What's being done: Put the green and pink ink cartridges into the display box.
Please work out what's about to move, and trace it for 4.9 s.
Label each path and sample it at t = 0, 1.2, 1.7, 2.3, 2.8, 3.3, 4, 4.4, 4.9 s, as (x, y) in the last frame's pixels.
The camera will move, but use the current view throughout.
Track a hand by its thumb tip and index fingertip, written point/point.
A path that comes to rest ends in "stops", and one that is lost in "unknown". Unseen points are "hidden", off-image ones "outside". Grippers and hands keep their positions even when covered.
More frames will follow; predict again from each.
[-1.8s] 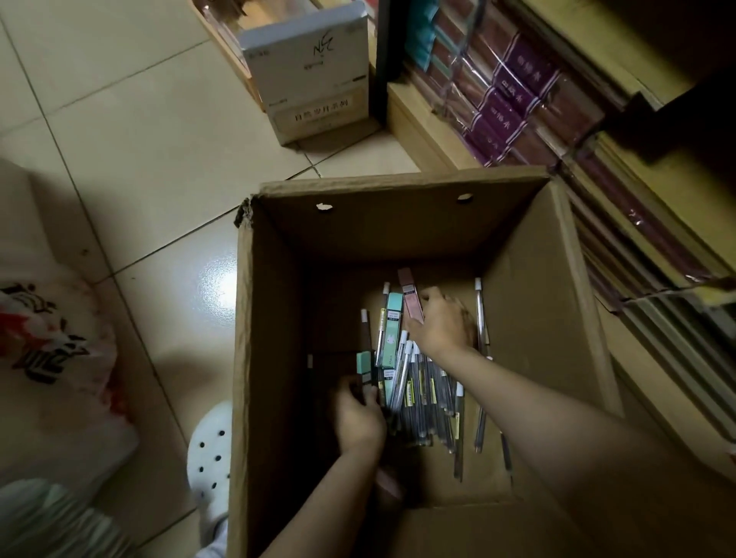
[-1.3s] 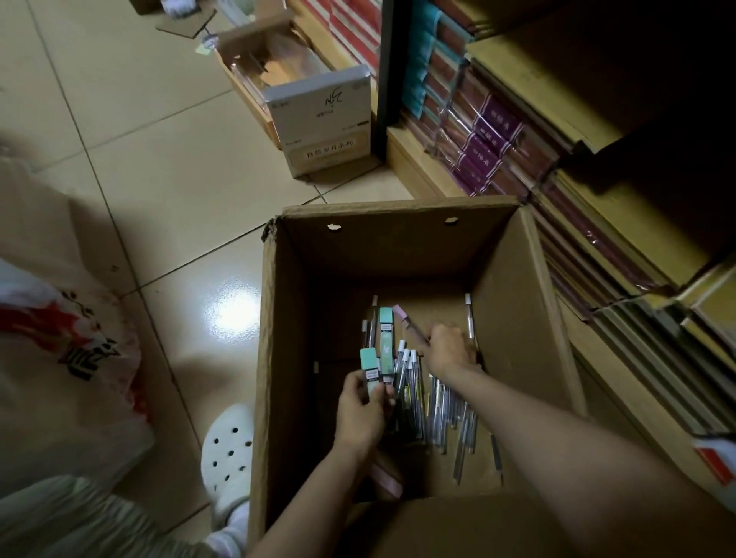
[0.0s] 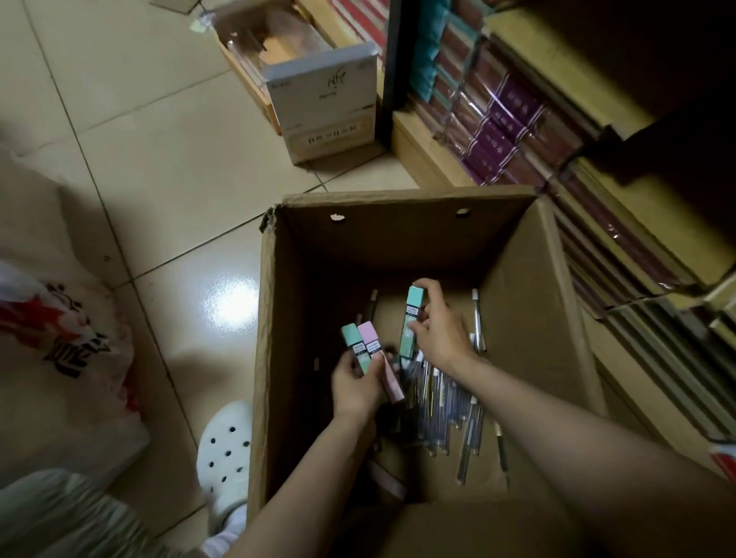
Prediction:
green ink cartridge case: (360, 351) hidden outside outside hidden outside outside outside hidden
pink ink cartridge case: (381, 361) outside outside outside outside hidden hidden hidden hidden

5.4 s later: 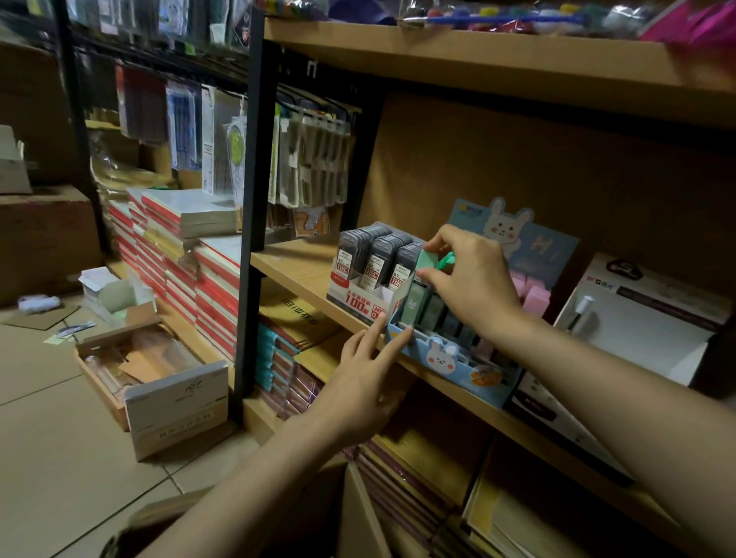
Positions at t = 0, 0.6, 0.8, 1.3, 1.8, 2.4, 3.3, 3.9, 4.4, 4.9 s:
green ink cartridge case: hidden hidden outside outside outside outside outside outside outside (373, 495)
pink ink cartridge case: hidden hidden hidden hidden hidden hidden outside outside outside (448, 505)
left hand: (399, 391)/(413, 320) (369, 460)/(390, 397) outside/(341, 555) outside outside outside outside outside outside (381, 510)/(387, 433)
right hand: (417, 270)/(428, 253) (414, 415)/(413, 407) outside/(391, 511) outside/(389, 537) outside outside outside outside outside (426, 506)/(440, 429)

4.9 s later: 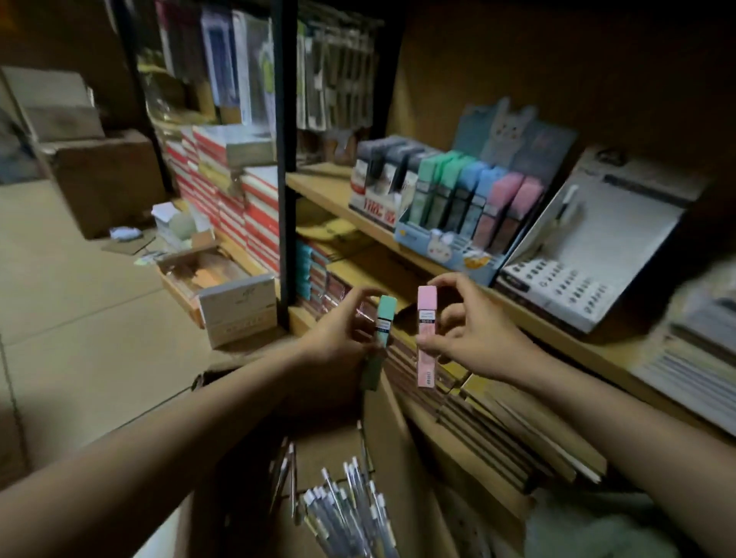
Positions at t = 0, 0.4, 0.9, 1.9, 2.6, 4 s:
green ink cartridge case: (378, 342) (416, 251) (406, 222) (416, 230) (450, 184) hidden
pink ink cartridge case: (427, 336) (505, 245) (510, 203) (508, 214) (510, 222) (510, 222)
left hand: (381, 346)/(388, 296) (413, 257)/(417, 200) (407, 227)/(402, 171) (415, 231)/(417, 210) (409, 262)/(412, 209) (295, 507)/(267, 477)
right hand: (412, 339)/(426, 288) (500, 234)/(531, 195) (506, 203)/(531, 170) (512, 194)/(524, 171) (455, 159)/(464, 144) (334, 500)/(364, 460)

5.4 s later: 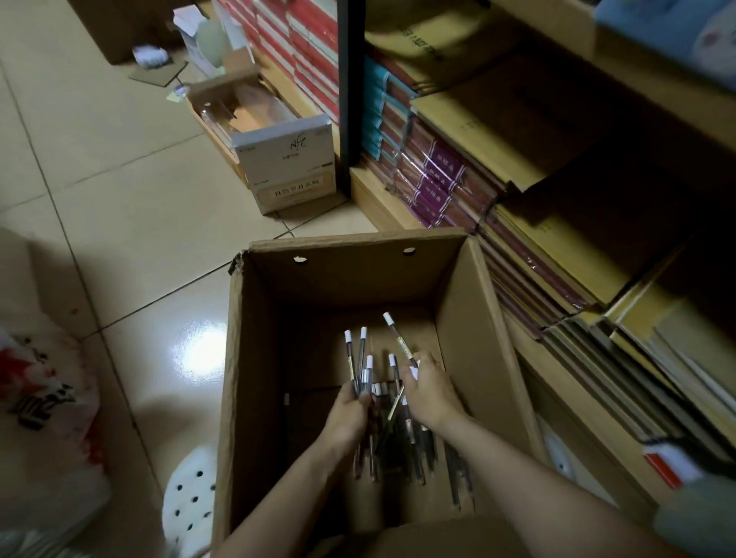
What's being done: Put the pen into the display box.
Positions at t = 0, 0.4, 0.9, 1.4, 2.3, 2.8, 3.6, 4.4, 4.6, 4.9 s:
bunch of white-capped pens: (362, 397) (385, 374) (538, 359) outside outside outside outside outside outside outside
bunch of white-capped pens: (422, 408) (483, 377) (697, 419) hidden outside outside outside hidden hidden hidden
white-capped pen: (405, 347) (501, 305) hidden hidden hidden hidden hidden hidden hidden hidden
left hand: (369, 393)/(375, 384) (394, 371)/(406, 368) (571, 388)/(589, 408) outside outside outside outside outside outside outside
right hand: (404, 360)/(407, 363) (463, 296)/(461, 305) outside unknown

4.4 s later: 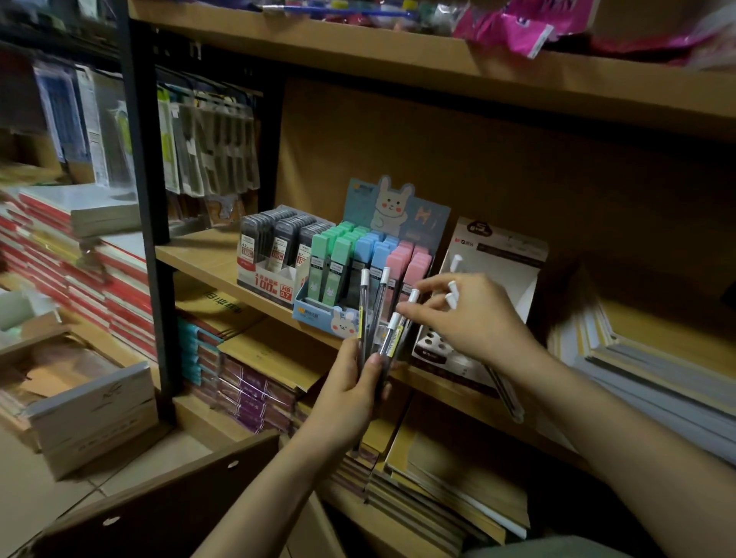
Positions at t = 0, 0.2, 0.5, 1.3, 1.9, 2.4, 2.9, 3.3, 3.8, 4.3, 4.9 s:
bunch of white-capped pens: (375, 339) (387, 337) (364, 337) (371, 339) (377, 333) (383, 332) (366, 339) (366, 341) (375, 345) (390, 344) (392, 345)
bunch of white-capped pens: (485, 354) (494, 353) (529, 303) (496, 306) (475, 379) (483, 375) (521, 312) (517, 309) (505, 319) (494, 368) (504, 366)
white-capped pen: (400, 329) (417, 326) (464, 278) (443, 295) (447, 286) (447, 286) (447, 286) (447, 286) (447, 286) (447, 286) hidden
white-capped pen: (385, 349) (399, 347) (380, 344) (389, 350) (394, 346) (408, 340) (454, 286) (448, 287) (441, 300) (449, 287) (449, 287)
white-capped pen: hidden hidden hidden hidden hidden hidden (370, 356) (372, 355) (380, 360) (397, 367) (422, 333)
left hand: (380, 355)/(392, 352) (391, 352)/(401, 353) (374, 350)/(386, 347) (382, 355)/(393, 348) (386, 353)/(398, 334) (392, 353)/(403, 332) (373, 357)/(391, 354) (373, 358)/(391, 355) (379, 363)/(397, 360) (398, 360)/(419, 363) (399, 367)/(412, 366)
right hand: (396, 301)/(409, 288) (415, 304)/(426, 286) (472, 251)/(482, 231) (446, 272)/(451, 257) (391, 324)/(405, 311) (410, 318)/(419, 302) (464, 259)/(473, 238) (459, 261)/(465, 240) (447, 272)/(452, 253) (403, 320)/(408, 305) (431, 312)/(433, 296)

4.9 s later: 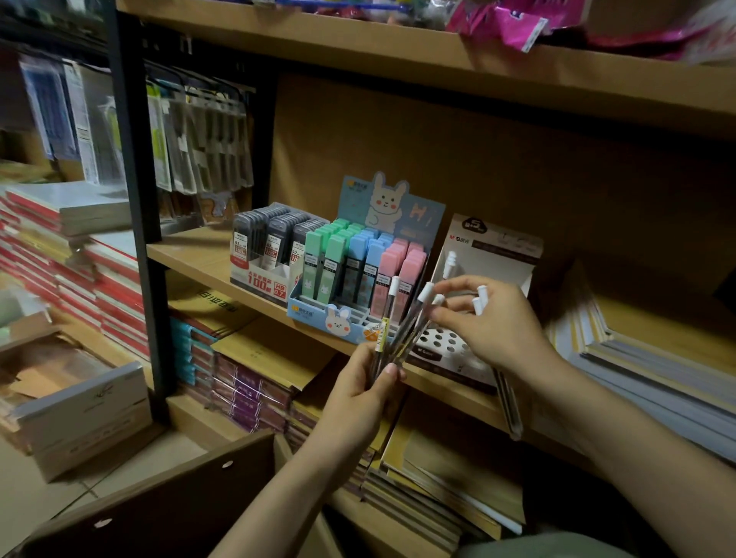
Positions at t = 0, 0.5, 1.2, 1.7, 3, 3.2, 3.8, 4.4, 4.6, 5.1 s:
bunch of white-capped pens: (386, 343) (366, 337) (372, 338) (375, 338) (393, 336) hidden hidden hidden hidden hidden
bunch of white-capped pens: (499, 364) (532, 307) (495, 305) (494, 311) (496, 358) (528, 314) (520, 315) (489, 323) (511, 313) (570, 284)
white-capped pen: (416, 330) (450, 284) (436, 298) (435, 298) (440, 288) (440, 288) (440, 288) hidden hidden hidden
white-capped pen: hidden (379, 321) (384, 322) (389, 322) (418, 327) (448, 292) (446, 296) (432, 307) stops
white-capped pen: hidden (361, 327) (365, 329) (369, 330) (396, 327) (372, 324) (374, 331) (378, 332) (389, 330) (486, 268)
left hand: (394, 366)/(407, 364) (371, 358)/(393, 361) (372, 350)/(389, 358) (377, 352)/(398, 356) (403, 358)/(418, 360) (381, 350)/(401, 346) (371, 348)/(396, 358) (375, 349)/(399, 359) (387, 349)/(411, 358) (451, 352)/(435, 319)
right hand: (425, 310)/(428, 293) (463, 255)/(470, 232) (438, 270)/(444, 251) (438, 269)/(446, 246) (419, 303)/(419, 278) (459, 266)/(459, 246) (457, 265)/(456, 244) (434, 287)/(434, 259) (439, 291)/(445, 254) (496, 224)/(502, 219)

